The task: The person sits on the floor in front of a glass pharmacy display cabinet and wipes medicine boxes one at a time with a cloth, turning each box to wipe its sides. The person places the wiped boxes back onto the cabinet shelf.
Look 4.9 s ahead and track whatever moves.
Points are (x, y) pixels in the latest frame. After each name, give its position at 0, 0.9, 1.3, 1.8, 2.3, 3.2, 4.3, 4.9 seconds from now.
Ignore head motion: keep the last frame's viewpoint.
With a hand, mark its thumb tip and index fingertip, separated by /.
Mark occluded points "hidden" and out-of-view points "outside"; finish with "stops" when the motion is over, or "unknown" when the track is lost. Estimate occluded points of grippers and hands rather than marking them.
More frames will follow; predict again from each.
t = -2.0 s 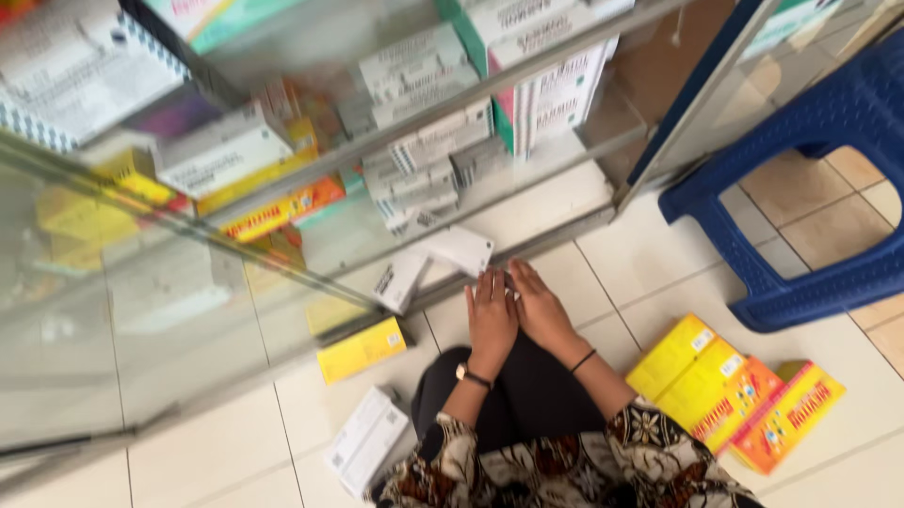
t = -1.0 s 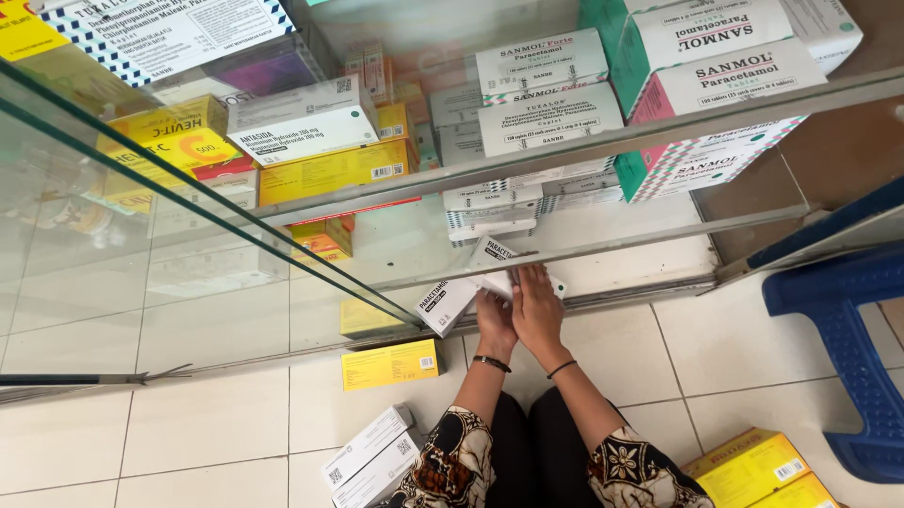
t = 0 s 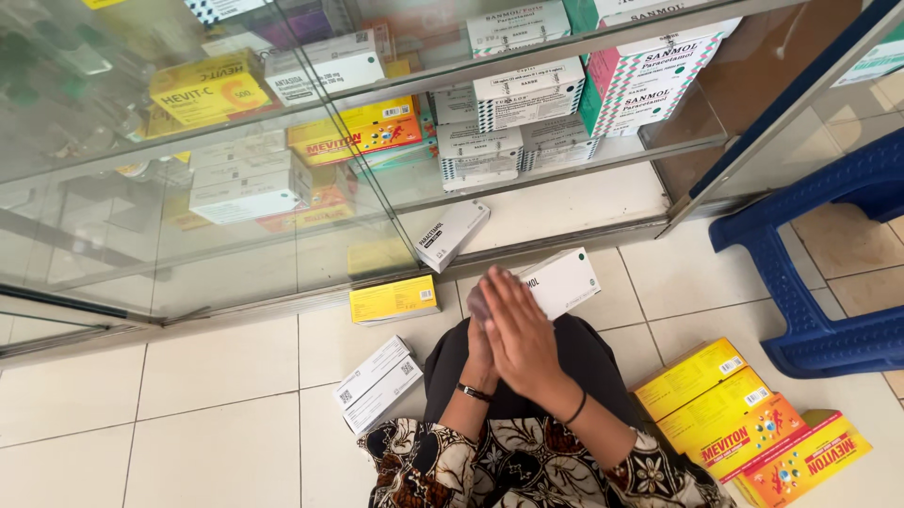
white Paracetamol box: (545, 291) (538, 287) (535, 289) (531, 329) (520, 302) (530, 334) (469, 287) (462, 300)
mauve cleaning cloth: (483, 301) (563, 315) (561, 294) (547, 277) (542, 274) (548, 257) (521, 311) (533, 349)
left hand: (474, 288)/(505, 265) (491, 328)/(505, 280) (479, 290)/(508, 293) (510, 310)/(530, 291) (489, 295)/(494, 270) (520, 336)/(526, 294) (433, 296)/(451, 269) (465, 318)/(424, 315)
right hand: (491, 319)/(487, 281) (567, 323)/(577, 287) (570, 310)/(570, 270) (543, 311)/(551, 262) (546, 282)/(534, 259) (556, 263)/(551, 260) (529, 289)/(505, 272) (554, 330)/(540, 302)

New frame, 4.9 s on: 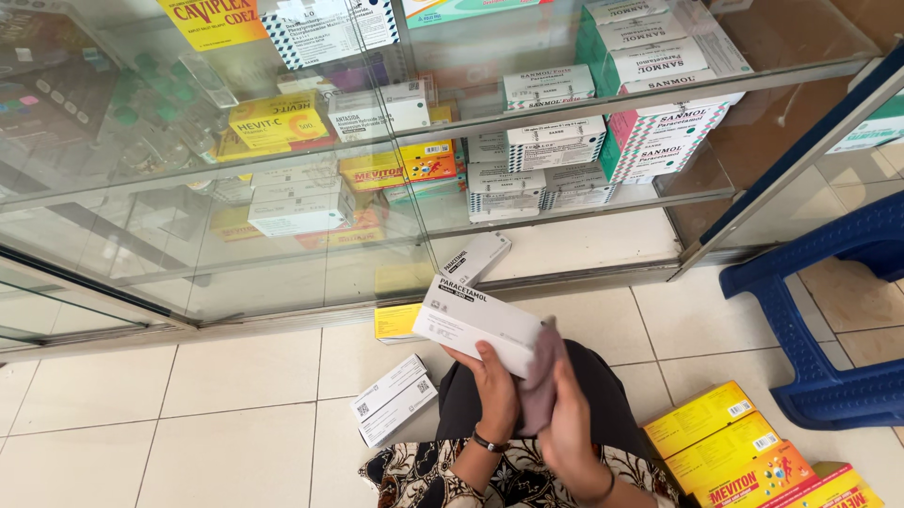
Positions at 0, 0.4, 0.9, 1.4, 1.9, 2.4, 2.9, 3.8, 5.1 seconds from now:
white Paracetamol box: (477, 326) (486, 329) (484, 336) (535, 382) (520, 366) (524, 400) (521, 417) (503, 347) (557, 244)
mauve cleaning cloth: (541, 377) (548, 362) (562, 396) (549, 312) (556, 327) (536, 319) (556, 338) (538, 346) (620, 274)
left hand: (480, 342)/(440, 338) (488, 345)/(447, 340) (442, 338)/(489, 306) (509, 365)/(544, 359) (491, 339)/(525, 338) (512, 353)/(538, 362) (511, 362)/(547, 376) (464, 338)/(496, 330) (545, 270)/(485, 239)
right hand: (563, 359)/(550, 333) (567, 356)/(563, 332) (571, 384)/(571, 357) (558, 325)/(558, 284) (552, 340)/(555, 303) (536, 316)/(524, 303) (565, 341)/(531, 341) (538, 349)/(523, 314) (606, 264)/(627, 248)

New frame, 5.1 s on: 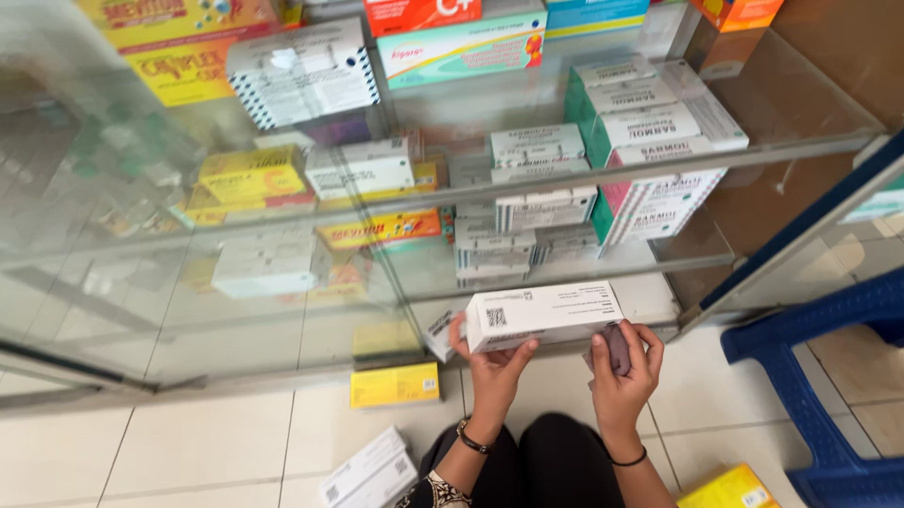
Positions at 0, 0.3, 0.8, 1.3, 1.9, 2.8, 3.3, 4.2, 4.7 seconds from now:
white Paracetamol box: (544, 316) (558, 271) (551, 259) (549, 233) (545, 208) stops
white Paracetamol box: (445, 336) (445, 336) (445, 336) (445, 336) (445, 336) (445, 336) (462, 321) (538, 376) (562, 440)
mauve cleaning cloth: (613, 350) (614, 305) (606, 277) (584, 256) (562, 281) (526, 321) (502, 340) (583, 421) (686, 493)
left hand: (532, 344)/(466, 306) (531, 297)/(490, 271) (530, 283)/(520, 253) (528, 255)/(529, 227) (520, 237)/(523, 202) (491, 329)/(463, 310) (445, 344)/(426, 339) (491, 404)/(491, 401) (514, 462)/(475, 409)
right hand: (598, 338)/(621, 321) (605, 293)/(623, 281) (591, 278)/(599, 257) (585, 246)/(595, 227) (574, 230)/(591, 201) (525, 309)/(531, 296) (495, 315)/(485, 296) (587, 404)/(597, 358) (699, 491)/(734, 481)

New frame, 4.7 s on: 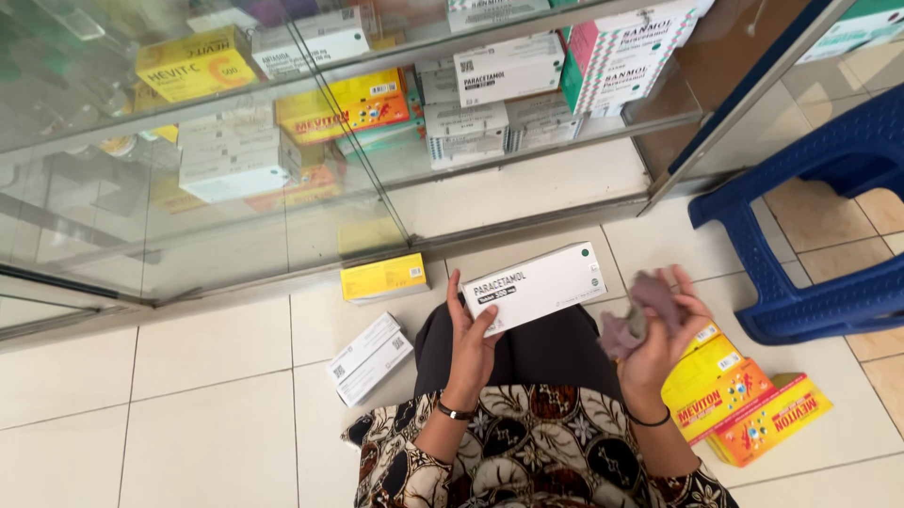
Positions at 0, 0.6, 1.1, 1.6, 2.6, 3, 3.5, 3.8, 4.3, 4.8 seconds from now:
white Paracetamol box: (534, 288) (533, 313) (545, 312) (527, 329) (532, 328) (530, 317) (525, 290) (526, 294) (510, 294) (512, 314)
mauve cleaning cloth: (638, 313) (507, 307) (483, 348) (538, 308) (604, 291) (594, 305) (515, 324) (543, 306) (549, 315) (513, 365)
left hand: (493, 311)/(457, 275) (455, 333)/(471, 312) (505, 346)/(493, 320) (492, 367)/(490, 342) (451, 348)/(463, 321) (450, 331)/(500, 316) (454, 331)/(499, 317) (460, 328)/(487, 303) (508, 345)/(489, 302) (475, 322)/(494, 297)
right hand: (649, 310)/(678, 297) (509, 341)/(504, 308) (499, 387)/(488, 348) (559, 294)/(540, 286) (616, 264)/(576, 258) (621, 316)/(609, 284) (519, 359)/(527, 314) (551, 332)/(569, 284) (557, 309)/(543, 274) (526, 382)/(538, 329)

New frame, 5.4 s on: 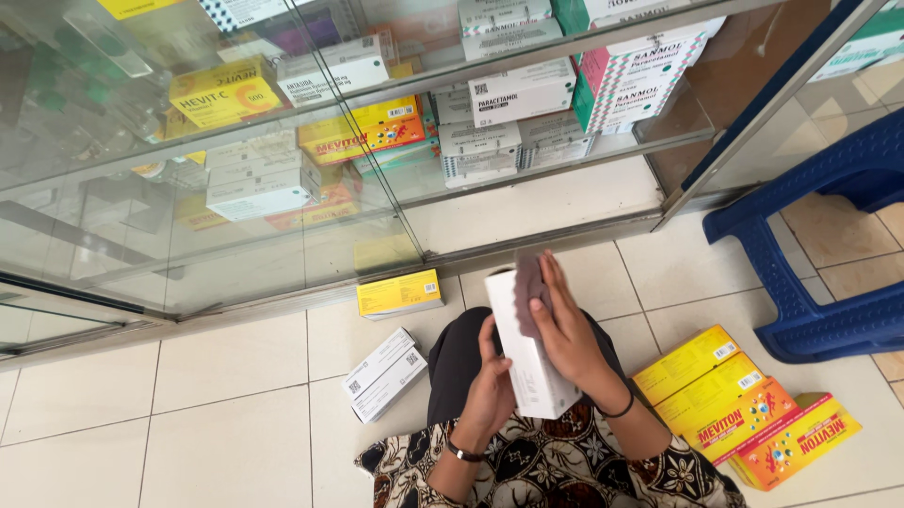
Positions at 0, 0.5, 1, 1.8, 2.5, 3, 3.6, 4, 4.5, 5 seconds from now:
white Paracetamol box: (531, 343) (486, 326) (504, 327) (469, 327) (462, 328) (475, 328) (478, 340) (498, 339) (533, 372) (528, 376)
mauve cleaning cloth: (530, 292) (533, 350) (482, 378) (484, 386) (508, 381) (500, 384) (521, 388) (513, 382) (549, 318) (561, 334)
left hand: (509, 364)/(498, 316) (468, 343)/(460, 320) (458, 328)/(514, 321) (430, 332)/(488, 311) (428, 341)/(470, 313) (438, 337)/(490, 311) (435, 339)/(496, 318) (472, 335)/(487, 314) (509, 353)/(509, 324) (506, 350)/(526, 338)
right hand: (536, 301)/(547, 255) (542, 361)/(548, 326) (500, 394)/(483, 370) (504, 396)/(487, 372) (514, 388)/(508, 355) (500, 397)/(499, 358) (541, 369)/(528, 327) (525, 381)/(537, 324) (574, 283)/(554, 255) (567, 313)/(571, 291)

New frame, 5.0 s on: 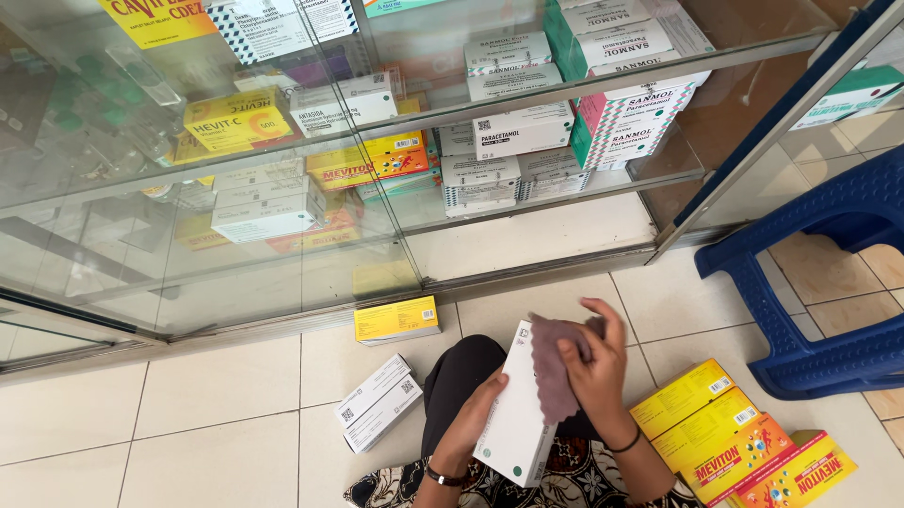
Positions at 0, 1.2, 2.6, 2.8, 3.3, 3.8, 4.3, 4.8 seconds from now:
white Paracetamol box: (525, 404) (519, 369) (518, 316) (526, 299) (542, 195) (531, 174) (532, 156) (534, 154)
mauve cleaning cloth: (559, 361) (532, 341) (590, 355) (575, 346) (594, 225) (574, 200) (564, 189) (564, 187)
left hand: (504, 376)/(524, 365) (494, 354)/(493, 329) (512, 346)/(487, 323) (516, 328)/(443, 300) (503, 225)/(468, 196) (498, 198)/(472, 173) (491, 182)/(475, 164) (506, 180)/(476, 149)
right hand: (565, 340)/(569, 319) (545, 338)/(546, 297) (601, 340)/(594, 306) (579, 319)/(589, 304) (578, 216)/(606, 201) (561, 194)/(586, 172) (552, 185)/(577, 153) (551, 184)/(575, 149)

